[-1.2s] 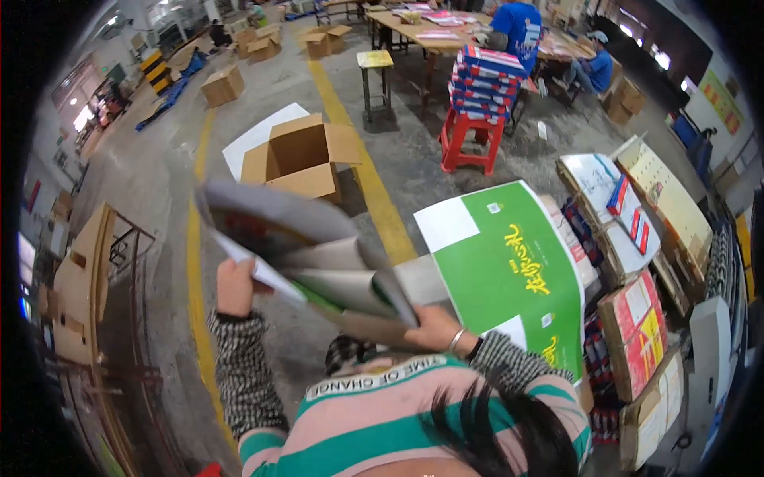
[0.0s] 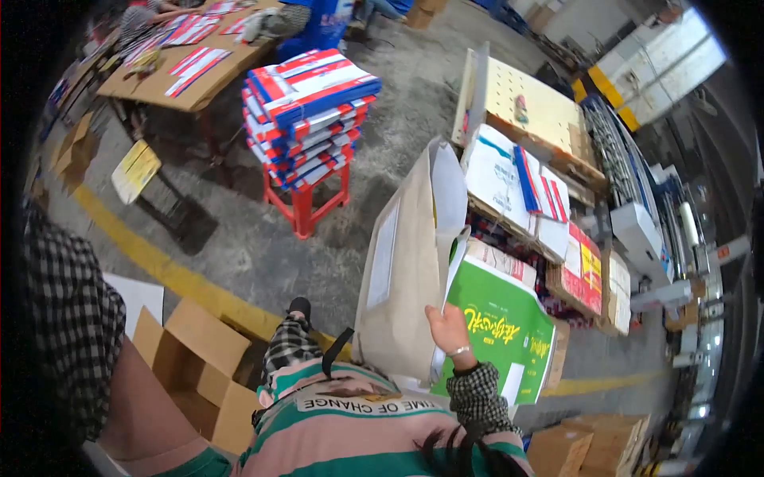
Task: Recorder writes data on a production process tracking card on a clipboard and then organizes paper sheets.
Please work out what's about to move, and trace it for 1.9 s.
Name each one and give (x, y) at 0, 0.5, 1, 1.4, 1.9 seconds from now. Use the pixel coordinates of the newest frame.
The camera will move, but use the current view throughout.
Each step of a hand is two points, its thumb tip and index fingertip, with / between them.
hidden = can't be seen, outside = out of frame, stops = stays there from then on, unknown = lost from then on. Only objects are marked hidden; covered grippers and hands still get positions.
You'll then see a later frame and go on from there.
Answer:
bundle of folded paper sheets: (408, 262) (420, 185) (446, 120) (441, 93) (437, 50)
right hand: (428, 306)/(432, 312) (422, 229)/(420, 240) (442, 149)/(441, 160) (445, 119)/(446, 129) (450, 66)/(452, 73)

